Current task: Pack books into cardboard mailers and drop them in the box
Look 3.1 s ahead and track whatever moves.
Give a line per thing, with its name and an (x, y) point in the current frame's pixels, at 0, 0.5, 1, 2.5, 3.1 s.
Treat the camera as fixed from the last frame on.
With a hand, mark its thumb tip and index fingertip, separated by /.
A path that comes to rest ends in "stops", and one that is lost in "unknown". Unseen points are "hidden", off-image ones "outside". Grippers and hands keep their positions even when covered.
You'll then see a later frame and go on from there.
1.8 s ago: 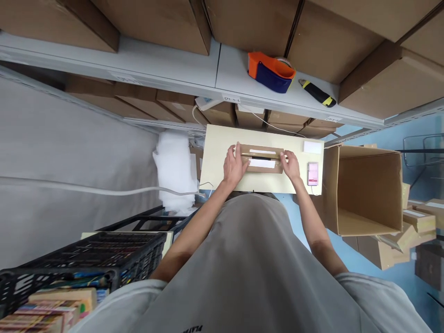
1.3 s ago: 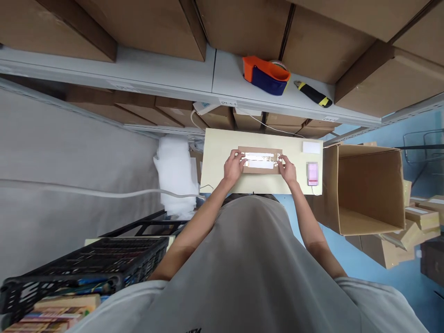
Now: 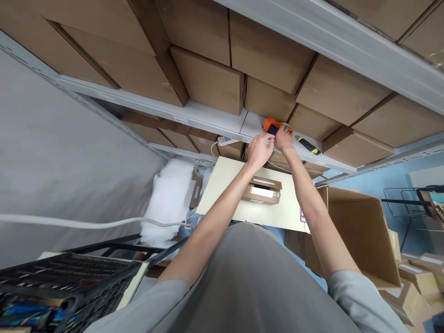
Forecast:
orange and blue tape dispenser: (275, 128) (266, 159) (257, 175) (267, 198) (261, 184)
left hand: (270, 140)/(275, 139) (259, 174)/(258, 171) (250, 188)/(247, 183) (242, 180)/(240, 183) (239, 183)/(238, 185)
right hand: (276, 136)/(280, 128) (263, 167)/(265, 161) (251, 185)/(251, 180) (273, 203)/(274, 204) (260, 184)/(268, 188)

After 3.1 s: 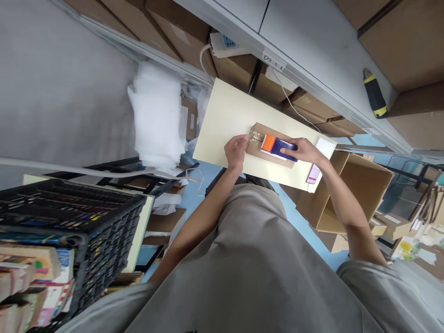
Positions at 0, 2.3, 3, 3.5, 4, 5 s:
small cardboard mailer box: (272, 146) (275, 150) (283, 157) (275, 151) (271, 148) (266, 136)
orange and blue tape dispenser: (278, 147) (307, 165) (343, 52) (340, 51) stops
left hand: (247, 136)/(246, 137) (256, 139)/(253, 138) (328, 109)/(349, 78) (260, 127)/(254, 111) (271, 147)/(248, 128) (238, 138)/(239, 134)
right hand: (279, 150)/(286, 153) (300, 166)/(303, 166) (344, 78)/(345, 63) (319, 130)/(326, 115) (278, 146)/(295, 147) (284, 159)/(284, 155)

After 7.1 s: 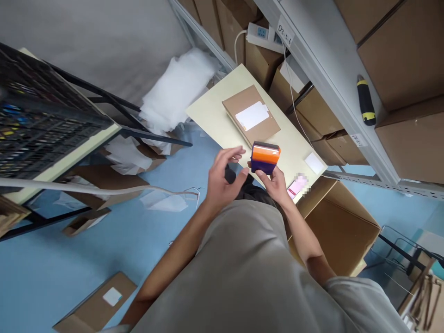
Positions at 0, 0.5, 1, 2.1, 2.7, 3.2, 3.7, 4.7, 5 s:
small cardboard mailer box: (251, 117) (251, 117) (251, 117) (251, 117) (251, 117) (251, 117) (246, 109) (245, 123) (244, 127)
orange and blue tape dispenser: (264, 158) (270, 170) (270, 170) (279, 171) (272, 165) (271, 166) (255, 162) (251, 152) (244, 156)
left hand: (247, 165)/(247, 151) (259, 165)/(260, 162) (255, 174)/(253, 170) (232, 152)/(233, 154) (241, 136)/(241, 139) unknown
right hand: (255, 170)/(253, 164) (266, 185)/(264, 175) (271, 183)/(266, 174) (277, 179)/(282, 180) (270, 170)/(275, 166) (269, 172)/(274, 169) (251, 170)/(254, 168) (256, 158)/(253, 154) (247, 165)/(245, 160)

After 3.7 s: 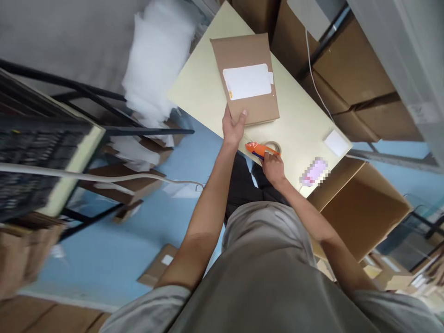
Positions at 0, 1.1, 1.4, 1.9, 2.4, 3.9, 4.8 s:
small cardboard mailer box: (245, 80) (244, 102) (244, 107) (246, 110) (226, 103) (236, 101) (213, 83)
orange and blue tape dispenser: (264, 150) (257, 138) (250, 144) (298, 132) (253, 147) (296, 126) outside
right hand: (260, 159)/(263, 157) (265, 145)/(260, 140) (254, 155)/(252, 149) (295, 142)/(298, 140) (261, 154)/(257, 148) (297, 127)/(297, 135) outside

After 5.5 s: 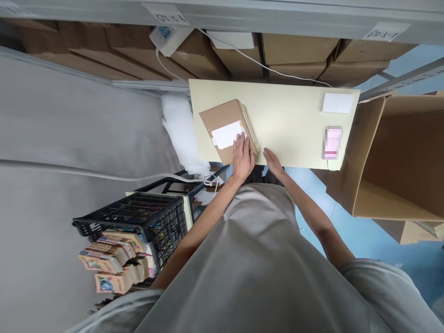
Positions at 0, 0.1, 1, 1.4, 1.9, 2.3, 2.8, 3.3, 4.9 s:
small cardboard mailer box: (229, 132) (229, 132) (229, 131) (233, 137) (247, 131) (251, 133) (251, 133) (263, 120) (257, 121)
left hand: (253, 150)/(250, 136) (253, 150)/(249, 135) (255, 142)/(250, 131) (246, 99)/(236, 99) (234, 123)/(230, 126) (242, 127)/(237, 128) (222, 126)/(228, 121) (235, 140)/(239, 136) (316, 114)/(318, 110)

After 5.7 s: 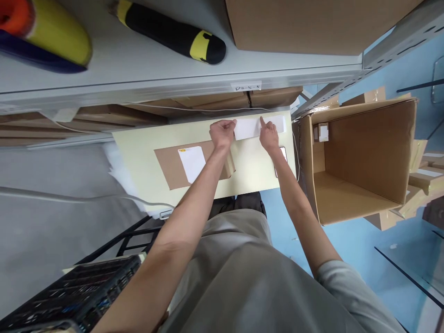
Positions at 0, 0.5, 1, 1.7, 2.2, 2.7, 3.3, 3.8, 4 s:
white shipping label: (248, 128) (250, 129) (270, 123) (278, 125) (275, 127) (291, 118) (296, 121) (296, 121) (307, 129)
right hand: (260, 126)/(258, 118) (257, 126)/(257, 121) (281, 120)/(278, 125) (287, 121)/(287, 124) (278, 120)/(281, 117) (299, 106)/(299, 112) (307, 108)/(304, 112) (308, 111)/(306, 118) (322, 121)/(318, 128)

